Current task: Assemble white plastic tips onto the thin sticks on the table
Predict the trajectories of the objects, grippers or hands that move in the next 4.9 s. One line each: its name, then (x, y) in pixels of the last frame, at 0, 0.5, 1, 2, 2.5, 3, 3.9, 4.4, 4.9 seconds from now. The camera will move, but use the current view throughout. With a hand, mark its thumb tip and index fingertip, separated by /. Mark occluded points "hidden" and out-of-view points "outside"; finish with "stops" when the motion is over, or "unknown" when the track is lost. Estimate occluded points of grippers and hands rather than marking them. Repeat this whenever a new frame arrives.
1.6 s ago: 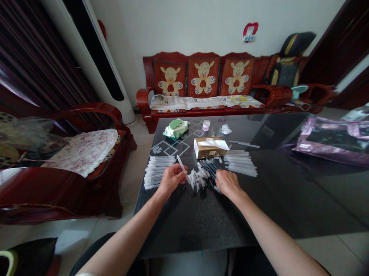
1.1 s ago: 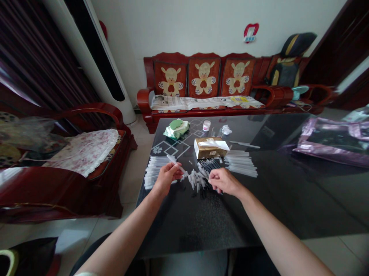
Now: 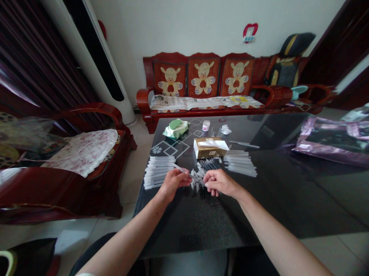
small pen tip: hidden hidden (200, 192) (198, 177) stops
left hand: (190, 173)/(189, 172) (193, 176)/(193, 176) (180, 166)/(179, 165) (186, 169)/(185, 168) stops
right hand: (205, 185)/(204, 183) (203, 185)/(199, 180) (202, 192)/(201, 194) (199, 179)/(200, 177) (198, 180)/(199, 178) (198, 180)/(199, 176) (201, 173)/(199, 175) (199, 175)/(199, 179) (198, 177)/(198, 176)

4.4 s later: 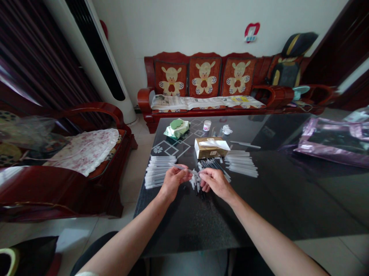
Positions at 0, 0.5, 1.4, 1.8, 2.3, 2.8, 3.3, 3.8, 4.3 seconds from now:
translucent white pen barrel: (184, 169) (184, 169) (185, 170) (186, 170) (185, 170) (187, 171) (198, 162) (197, 162) (193, 167)
translucent white pen cap: hidden hidden hidden hidden hidden hidden hidden (193, 174) (177, 163)
left hand: (189, 170)/(187, 168) (189, 170)/(188, 168) (190, 170)/(188, 169) (192, 172)/(191, 170) (189, 170)/(188, 168) (194, 174)/(194, 172) (195, 182)/(196, 179) (194, 182)/(198, 180) (179, 163)/(175, 160)
right hand: (200, 175)/(200, 179) (199, 177)/(199, 176) (200, 175)/(199, 180) (200, 174)/(196, 175) (201, 173)/(200, 181) (198, 177)/(197, 182) (205, 169)/(204, 174) (205, 170)/(204, 175) (204, 174)/(203, 177)

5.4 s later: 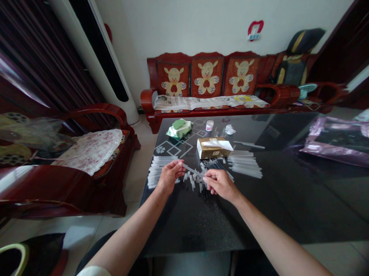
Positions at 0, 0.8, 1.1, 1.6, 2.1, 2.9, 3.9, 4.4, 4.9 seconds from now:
translucent white pen barrel: (193, 172) (194, 174) (191, 173) (171, 158) (165, 158) stops
translucent white pen cap: (182, 164) (186, 171) (184, 170) (161, 158) (156, 158) hidden hidden hidden hidden
translucent white pen barrel: hidden hidden hidden hidden hidden (245, 171) (229, 178) (200, 187) (193, 176)
left hand: (184, 163)/(183, 162) (188, 166)/(190, 170) (188, 166)/(190, 169) (165, 157)/(164, 157) (157, 161)/(158, 159) (201, 183)/(204, 180) (199, 183)/(201, 182) (199, 177)/(198, 181) (195, 175)/(195, 177)
right hand: (204, 178)/(204, 182) (200, 179)/(202, 189) (200, 177)/(200, 187) (211, 168)/(208, 174) (210, 170)/(209, 178) (252, 172)/(250, 172) (231, 177)/(231, 179) (206, 183)/(206, 185) (231, 173)/(231, 175)

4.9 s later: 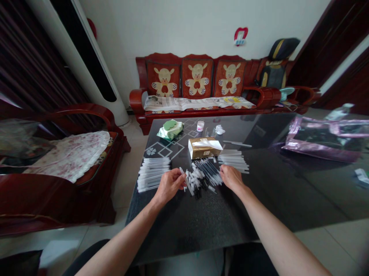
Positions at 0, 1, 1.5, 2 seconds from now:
translucent white pen barrel: (184, 177) (172, 168) (170, 166) (176, 170)
thin black pen refill: (217, 170) (208, 174) (195, 180) (193, 180)
left hand: (186, 175)/(186, 178) (168, 162)/(169, 164) (165, 161)/(165, 162) (177, 168)/(177, 169)
right hand: (221, 172)/(221, 173) (216, 179)/(215, 180) (209, 187)/(208, 189) (206, 186)/(205, 187)

